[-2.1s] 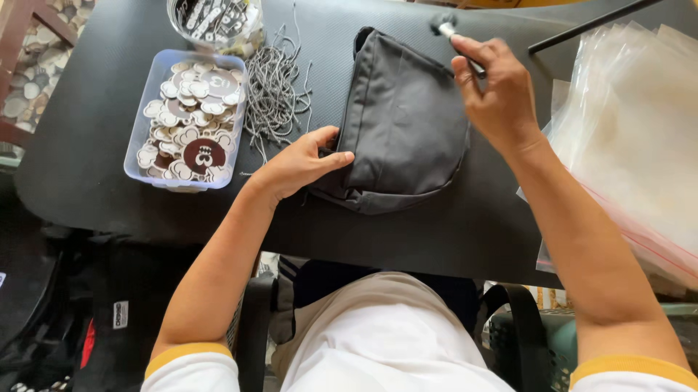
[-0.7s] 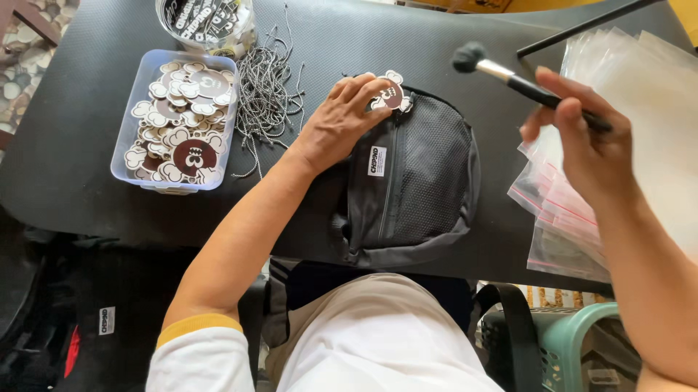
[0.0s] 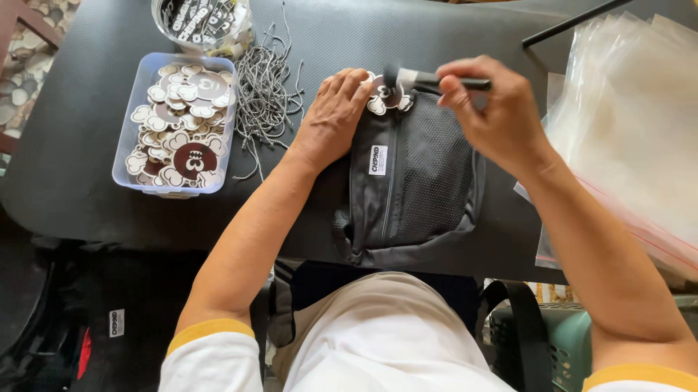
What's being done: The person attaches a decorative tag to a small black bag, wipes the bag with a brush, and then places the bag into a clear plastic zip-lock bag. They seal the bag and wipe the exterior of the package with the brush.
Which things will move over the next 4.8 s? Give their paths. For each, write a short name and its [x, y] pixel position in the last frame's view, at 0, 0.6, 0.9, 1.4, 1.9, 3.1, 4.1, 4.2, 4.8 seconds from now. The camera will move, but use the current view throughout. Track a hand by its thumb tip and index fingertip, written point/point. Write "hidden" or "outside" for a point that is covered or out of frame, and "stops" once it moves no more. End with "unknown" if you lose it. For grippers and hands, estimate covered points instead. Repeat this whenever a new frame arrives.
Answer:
small black bag: [412, 177] [411, 177] [411, 176] [411, 177] [413, 177] [414, 177] [415, 157] stops
black makeup brush: [434, 82] [499, 91] [482, 109] [434, 84] [494, 113] [519, 98] [531, 93] stops
brown skull-and-crossbones tag: [388, 94] [386, 92] [385, 92] [386, 93] [387, 93] [388, 94] [385, 75] [385, 75] [391, 78]
left hand: [354, 104]/[375, 81] [347, 110]/[375, 89] [350, 109]/[377, 89] [356, 111]/[376, 99] [355, 111]/[378, 98] [351, 110]/[377, 90] [346, 73]/[344, 56] [361, 56]/[351, 50] [384, 61]/[373, 55]
right hand: [442, 85]/[441, 76] [499, 88]/[499, 90] [486, 108]/[483, 98] [438, 84]/[433, 79] [478, 108]/[478, 111] [520, 126]/[516, 111] [450, 79]/[453, 76] stops

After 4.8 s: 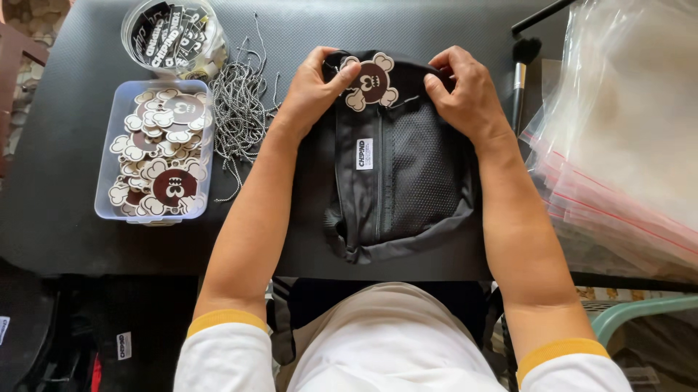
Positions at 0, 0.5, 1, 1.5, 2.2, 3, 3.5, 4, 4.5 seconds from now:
black makeup brush: [519, 85] [519, 85] [519, 85] [520, 65] [483, 51] [460, 26] [445, 26] [452, 42] [445, 44]
brown skull-and-crossbones tag: [370, 82] [373, 85] [375, 87] [363, 95] stops
left hand: [359, 66]/[349, 60] [366, 73]/[349, 57] [354, 57]/[351, 61] [350, 65]/[342, 55] [345, 59]/[346, 53] [349, 63]/[346, 50] [344, 64]/[346, 52] [341, 62]/[345, 56] [350, 75]/[344, 54]
right hand: [429, 77]/[433, 71] [387, 103]/[383, 65] [398, 84]/[392, 69] [499, 80]/[515, 60] [481, 73]/[490, 33] [464, 56]/[485, 10] [487, 34]/[477, 27] [482, 40]/[472, 39] [479, 42]/[465, 46]

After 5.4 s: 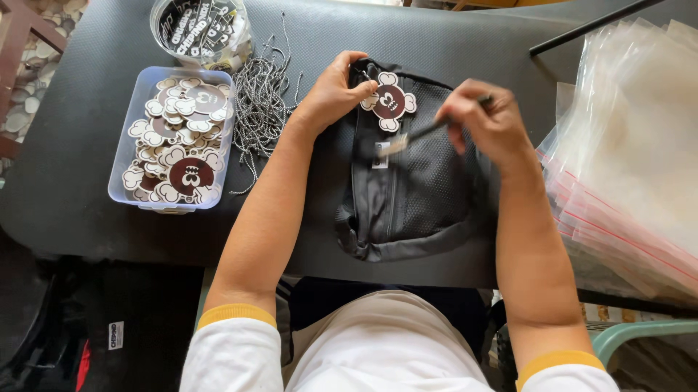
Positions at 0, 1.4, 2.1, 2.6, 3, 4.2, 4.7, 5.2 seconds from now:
small black bag: [414, 161] [416, 168] [416, 194] stops
black makeup brush: [431, 128] [531, 79] [530, 112] stops
brown skull-and-crossbones tag: [388, 101] [391, 103] [397, 127] [390, 131] stops
clear zip-lock bag: hidden hidden [673, 160] [678, 156] outside [487, 119] [416, 78] [427, 35]
left hand: [375, 83]/[370, 59] [377, 85]/[374, 62] [389, 94]/[376, 90] [387, 90]/[371, 93] [386, 85]/[376, 78] [410, 129]/[414, 115] [358, 49]/[354, 58] [369, 51]/[355, 18]
right hand: [448, 103]/[441, 118] [505, 86]/[508, 90] [595, 185]/[604, 160] [687, 158]/[680, 161] outside [348, 185]/[350, 193] [402, 143]/[377, 119] [451, 85]/[452, 88]

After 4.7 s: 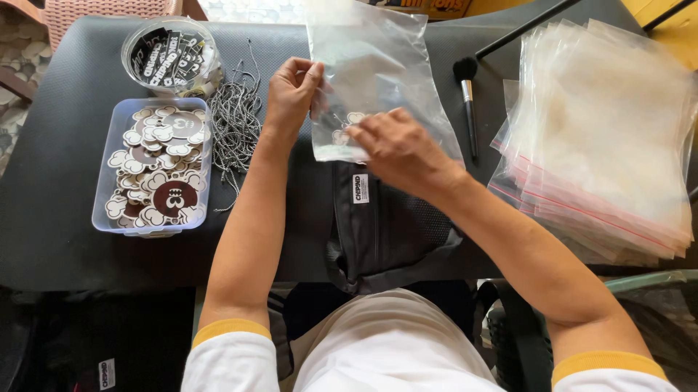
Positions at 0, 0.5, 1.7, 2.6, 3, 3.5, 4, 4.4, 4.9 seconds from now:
clear zip-lock bag: [376, 87] [381, 49] [384, 57] [384, 60] [381, 64] stops
left hand: [322, 66]/[319, 74] [331, 67]/[315, 39] [339, 76]/[334, 81] [336, 95]/[340, 92] [325, 85]/[329, 82] [323, 90]/[321, 86] [319, 93]/[318, 79] [318, 99]/[311, 81] [319, 115]/[316, 92]
right hand: [371, 146]/[346, 126] [410, 91]/[410, 93] [422, 86]/[422, 84] [416, 90]/[416, 92] [427, 93]/[418, 93] [435, 86]/[431, 90] [428, 99]/[430, 72] [425, 102]/[433, 76] [432, 117]/[442, 81]

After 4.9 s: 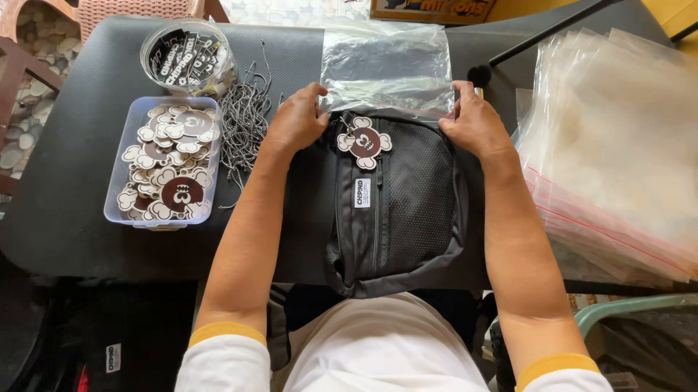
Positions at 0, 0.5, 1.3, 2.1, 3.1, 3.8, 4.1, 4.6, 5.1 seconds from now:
small black bag: [396, 200] [396, 200] [395, 212] [400, 203] [398, 167] [396, 142] [395, 142] stops
clear zip-lock bag: [387, 70] [385, 79] [395, 95] [394, 88] [386, 90] [382, 84] [382, 84] [395, 91] [394, 97]
left hand: [329, 118]/[326, 95] [330, 140]/[327, 115] [334, 157]/[339, 137] [342, 152]/[341, 136] [343, 154]/[349, 141] [345, 153]/[350, 139] [343, 151]/[346, 137] [351, 156]/[343, 144] [344, 155]/[338, 151]
right hand: [442, 124]/[454, 88] [444, 134]/[455, 107] [467, 162]/[457, 147] [460, 132]/[473, 134] [380, 238]/[365, 230] [452, 152]/[472, 110] [451, 141]/[466, 114] [447, 150]/[469, 122] [428, 162]/[461, 116]

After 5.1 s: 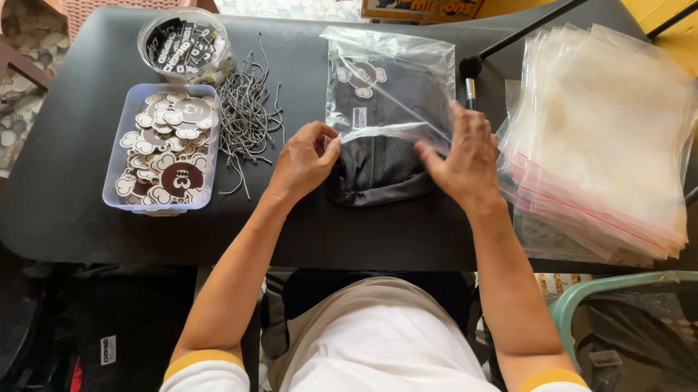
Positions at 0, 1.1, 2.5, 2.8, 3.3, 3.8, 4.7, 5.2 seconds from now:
small black bag: [386, 131] [387, 81] [387, 85] stops
left hand: [341, 142]/[335, 138] [329, 140]/[336, 130] [350, 156]/[361, 142] [358, 153]/[360, 154] [379, 162]/[394, 151] [396, 162]/[395, 166] stops
right hand: [422, 148]/[454, 103] [380, 141]/[395, 109] [452, 160]/[445, 151] [459, 173]/[457, 154] [453, 168]/[450, 159] [452, 172]/[449, 160] [452, 174]/[447, 164] [450, 177]/[442, 162]

